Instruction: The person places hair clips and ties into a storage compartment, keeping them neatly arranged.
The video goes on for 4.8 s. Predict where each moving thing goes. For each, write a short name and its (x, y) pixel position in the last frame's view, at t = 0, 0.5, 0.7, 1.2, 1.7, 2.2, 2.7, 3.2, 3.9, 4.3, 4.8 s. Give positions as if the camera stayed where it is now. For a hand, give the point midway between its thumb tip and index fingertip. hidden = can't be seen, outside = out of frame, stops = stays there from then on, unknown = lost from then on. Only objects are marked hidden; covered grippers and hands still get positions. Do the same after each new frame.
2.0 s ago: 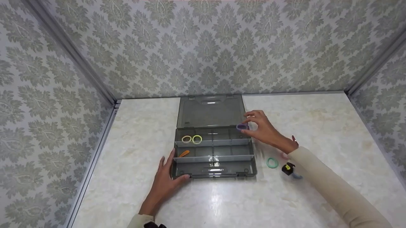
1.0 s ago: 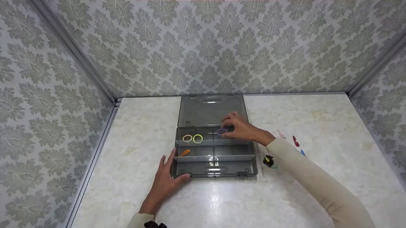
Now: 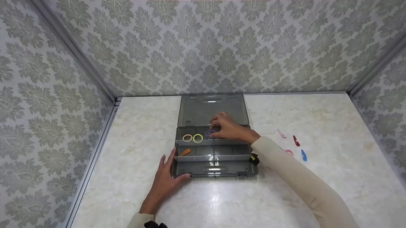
right hand: (207, 133) (205, 134) (205, 134) (206, 134) (225, 125) (245, 125) (257, 132) (261, 145) (265, 159) (266, 160) (269, 162)

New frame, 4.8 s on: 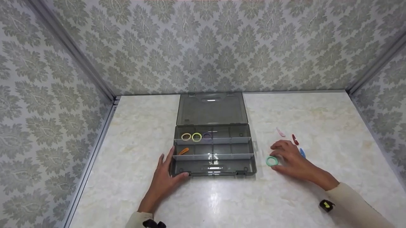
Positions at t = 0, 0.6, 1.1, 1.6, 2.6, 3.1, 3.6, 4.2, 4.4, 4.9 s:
mint green hair tie: (272, 161) (267, 148) (261, 130) (249, 127) (223, 129) (219, 132) (217, 135) stops
right hand: (267, 161) (263, 148) (255, 131) (244, 127) (219, 128) (214, 132) (214, 134) (216, 132) (223, 131) (244, 129)

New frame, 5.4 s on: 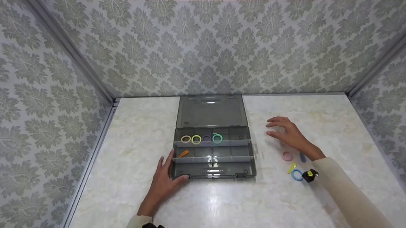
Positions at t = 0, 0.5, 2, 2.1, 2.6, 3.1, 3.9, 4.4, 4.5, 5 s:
light pink hair clip: (280, 135) (280, 135) (281, 135) (279, 134) (271, 135) (256, 132) (227, 135) (213, 140) (211, 141) (201, 148)
right hand: (263, 129) (275, 131) (278, 137) (278, 136) (272, 133) (254, 133) (227, 135) (214, 139) (212, 140) (201, 146)

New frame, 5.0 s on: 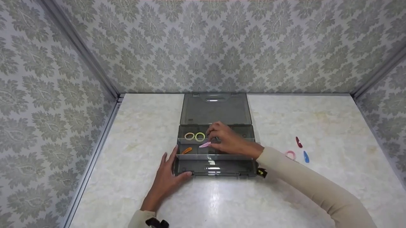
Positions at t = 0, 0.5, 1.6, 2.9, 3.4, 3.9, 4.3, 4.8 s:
light pink hair clip: (205, 145) (200, 150) stops
right hand: (205, 143) (199, 146) (212, 141) (271, 135) (285, 137) (293, 139) (294, 143) (296, 142)

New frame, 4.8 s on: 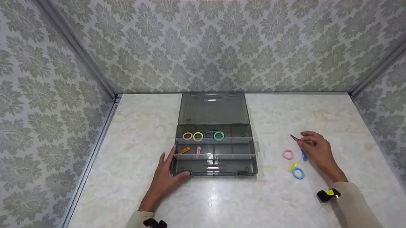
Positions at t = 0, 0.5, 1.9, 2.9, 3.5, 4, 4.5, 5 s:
red hair clip: (295, 138) (285, 134) (242, 131) (214, 139) (208, 151) stops
right hand: (294, 141) (285, 136) (242, 131) (214, 139) (208, 148) (210, 145) (225, 141) (244, 137)

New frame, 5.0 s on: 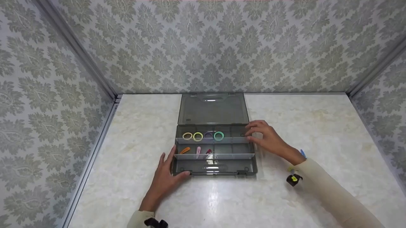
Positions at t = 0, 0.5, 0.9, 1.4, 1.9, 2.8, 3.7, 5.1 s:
pink hair tie: (287, 154) (287, 154) (287, 154) (287, 154) (288, 154) (274, 141) (241, 129) (227, 134)
right hand: (243, 137) (264, 137) (272, 144) (278, 147) (283, 152) (270, 141) (236, 129) (223, 134)

